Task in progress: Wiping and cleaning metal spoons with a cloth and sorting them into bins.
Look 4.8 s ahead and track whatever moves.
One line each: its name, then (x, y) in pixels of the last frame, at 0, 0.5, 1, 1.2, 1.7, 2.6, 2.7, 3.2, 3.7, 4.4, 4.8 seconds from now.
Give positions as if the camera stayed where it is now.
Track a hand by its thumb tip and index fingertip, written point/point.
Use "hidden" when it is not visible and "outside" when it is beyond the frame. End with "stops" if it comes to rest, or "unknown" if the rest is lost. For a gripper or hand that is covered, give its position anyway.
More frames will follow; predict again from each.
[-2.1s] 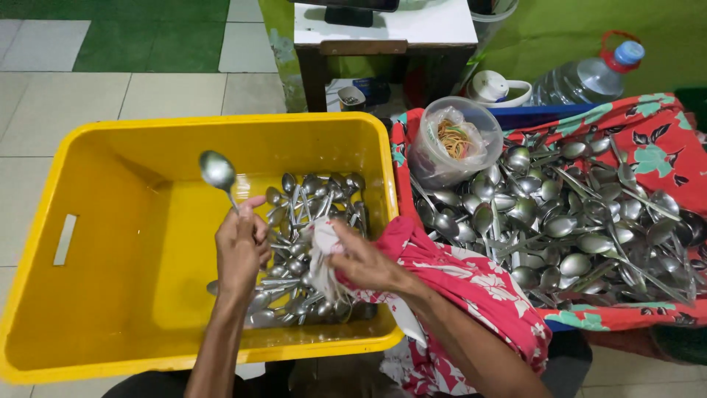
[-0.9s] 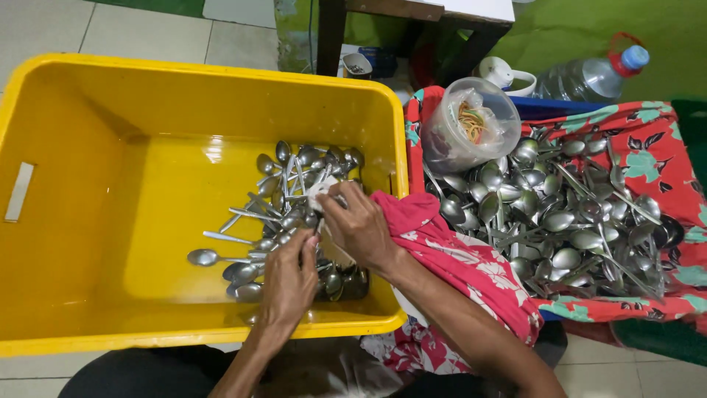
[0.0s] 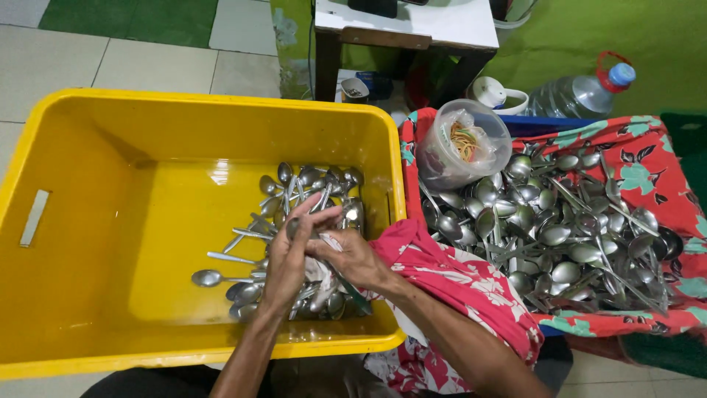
pink and white floral cloth: (455, 287) (454, 289) (447, 287) (444, 285) (455, 283) (451, 289) (454, 289) (455, 285) (454, 287) (424, 293) (428, 293)
metal spoon: (326, 260) (307, 245) (305, 258) (285, 251) (373, 169) (288, 208) (292, 212) (324, 233) (380, 113) hidden hidden
left hand: (296, 211)/(315, 199) (255, 212)/(289, 196) (257, 202)/(291, 200) (238, 199)/(274, 195) (334, 251)/(362, 236) (289, 228)/(303, 229) (292, 232)/(304, 232) (314, 252)/(331, 263) (383, 177)/(373, 138) (340, 242)/(346, 242) (324, 243)/(345, 242)
right hand: (306, 243)/(325, 264) (303, 261)/(286, 238) (304, 252)/(294, 247) (301, 279)/(309, 290) (356, 203)/(350, 216) (327, 231)/(316, 218) (328, 226)/(322, 213) (366, 183)/(351, 175) (303, 254)/(287, 234) (371, 199)/(368, 177) (455, 236)/(413, 228)

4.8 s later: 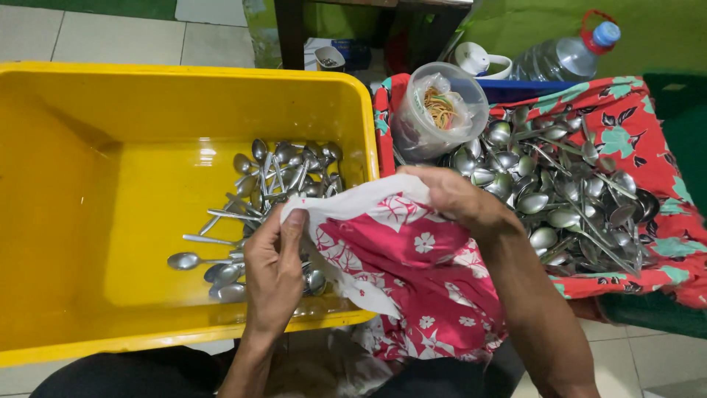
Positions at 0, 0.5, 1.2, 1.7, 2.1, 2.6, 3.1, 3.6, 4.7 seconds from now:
pink and white floral cloth: (407, 261) (422, 254) (444, 253) (507, 272) (421, 242) (431, 247) (439, 243) (448, 242) (421, 266)
metal spoon: hidden hidden hidden hidden hidden hidden hidden (249, 155) (291, 205)
left hand: (298, 214)/(320, 213) (320, 185)/(336, 186) (402, 222)/(428, 201) (502, 285)/(499, 258) (478, 339)/(464, 315) (271, 174)/(264, 174) (252, 176)/(237, 172) (259, 166)/(251, 165) (277, 226)/(289, 233)
right hand: (432, 202)/(392, 198) (544, 186)/(495, 160) (528, 160)/(523, 141) (581, 307)/(546, 261) (430, 190)/(417, 170) (360, 174)/(363, 169) (361, 181)/(355, 169) (364, 182)/(357, 173) (326, 171)/(327, 163)

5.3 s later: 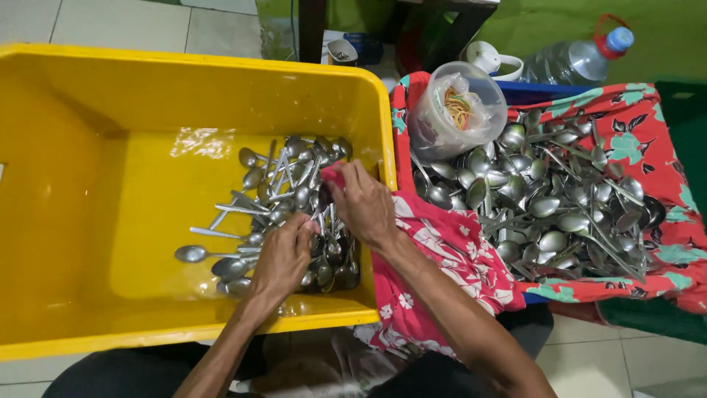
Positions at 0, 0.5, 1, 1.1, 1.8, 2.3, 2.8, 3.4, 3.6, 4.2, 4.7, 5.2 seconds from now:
pink and white floral cloth: (442, 268) (443, 263) (442, 263) (443, 264) (443, 266) (439, 271) (440, 267) (440, 267) (441, 268) (422, 266) (423, 273) (428, 265)
metal spoon: (315, 212) (319, 208) (318, 203) (316, 203) (311, 216) (313, 214) (314, 209) (310, 213) (307, 216) (287, 200) (304, 203) (370, 161)
left hand: (307, 227)/(317, 236) (307, 227)/(319, 236) (303, 228)/(316, 235) (294, 227)/(311, 231) (296, 228)/(310, 240) (300, 227)/(311, 237) (293, 226)/(300, 226) (300, 232)/(318, 225) (300, 228)/(310, 216) (299, 214)/(300, 212) (317, 227)/(311, 220) (298, 189)/(325, 192)
right hand: (331, 186)/(333, 179) (337, 187)/(340, 184) (341, 179)/(343, 177) (352, 168)/(352, 165) (330, 191)/(320, 184) (331, 188)/(322, 184) (337, 172)/(334, 169) (336, 186)/(326, 178) (330, 193)/(322, 182) (355, 179)/(347, 176) (322, 211)/(315, 200) (369, 167)/(358, 170)

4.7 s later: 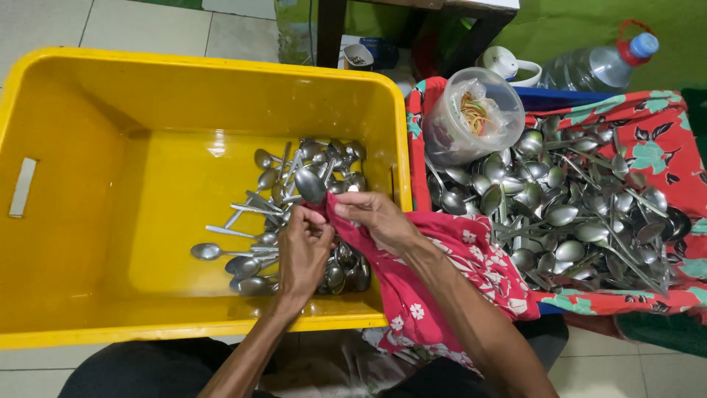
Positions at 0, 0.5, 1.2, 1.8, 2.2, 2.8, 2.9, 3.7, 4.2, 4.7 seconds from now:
pink and white floral cloth: (433, 276) (439, 268) (447, 261) (442, 270) (437, 267) (445, 262) (444, 261) (438, 269) (439, 273) (428, 273)
metal spoon: (316, 203) (383, 163) (333, 179) (273, 218) (260, 202) (347, 133) (342, 131) (327, 137) (228, 166) (312, 190)
left hand: (328, 227)/(323, 221) (311, 189)/(337, 194) (308, 214)/(297, 193) (262, 174)/(278, 205) (240, 158)/(276, 172) (295, 191)/(340, 173) (325, 209)/(359, 188) (376, 267)/(364, 269) (251, 185)/(277, 200) (344, 229)/(328, 234)
right hand: (334, 212)/(327, 200) (383, 169)/(371, 172) (339, 191)/(335, 190) (308, 240)/(314, 251) (310, 235)/(317, 247) (359, 170)/(347, 177) (354, 173)/(347, 174) (346, 187)/(341, 195) (332, 221)/(327, 203) (367, 190)/(364, 169)

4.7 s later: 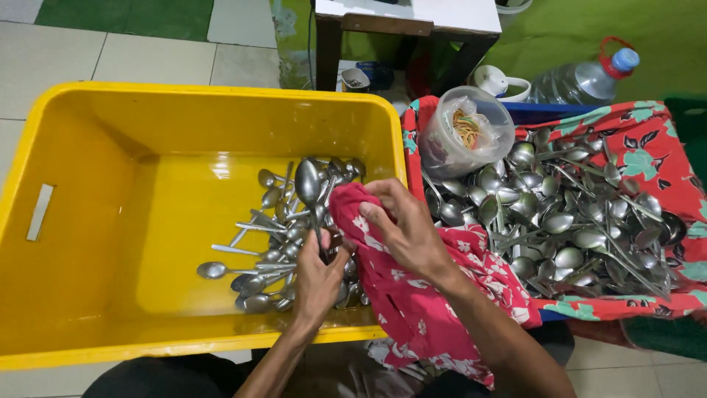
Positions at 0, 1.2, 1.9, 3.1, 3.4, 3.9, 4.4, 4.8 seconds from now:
pink and white floral cloth: (425, 285) (437, 294) (439, 284) (440, 282) (439, 279) (433, 280) (427, 287) (431, 291)
metal spoon: (313, 210) (305, 202) (320, 207) (330, 227) (330, 229) (339, 217) (318, 209) (303, 238)
left hand: (345, 246)/(329, 252) (339, 236)/(324, 244) (302, 243)/(322, 239) (322, 253)/(328, 258) (325, 256)/(329, 255) (333, 248)/(343, 252) (333, 250)/(337, 256) (279, 204)/(305, 206)
right hand: (364, 208)/(361, 188) (379, 266)/(363, 252) (330, 234)/(316, 209) (341, 199)/(344, 198) (338, 205)/(343, 207) (366, 184)/(360, 165) (327, 219)/(325, 229) (307, 259)/(319, 273)

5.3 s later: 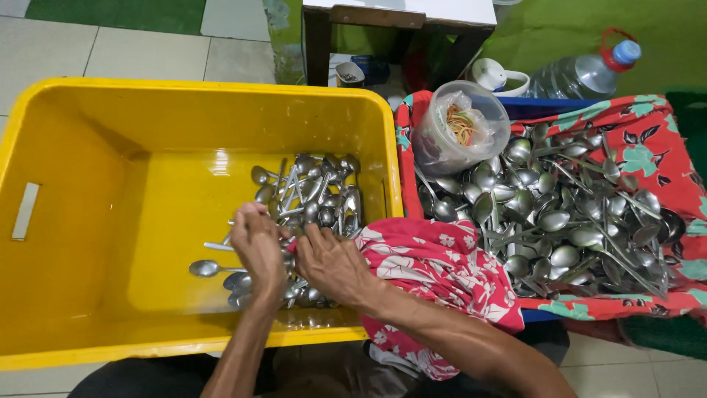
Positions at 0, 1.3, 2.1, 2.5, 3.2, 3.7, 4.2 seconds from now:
metal spoon: (282, 234) (314, 231) (322, 218) (279, 214) (321, 227) (288, 230) (321, 240)
left hand: (241, 209)/(260, 208) (306, 248)/(313, 237) (312, 215)/(327, 230) (278, 217)/(293, 227) (311, 237)/(319, 248) (289, 240)/(298, 258) (313, 245)/(323, 267)
right hand: (299, 257)/(311, 251) (318, 213)/(320, 210) (337, 206)/(322, 215) (355, 200)/(344, 188) (330, 202)/(321, 192) (358, 182)/(368, 166) (411, 219)/(389, 220)

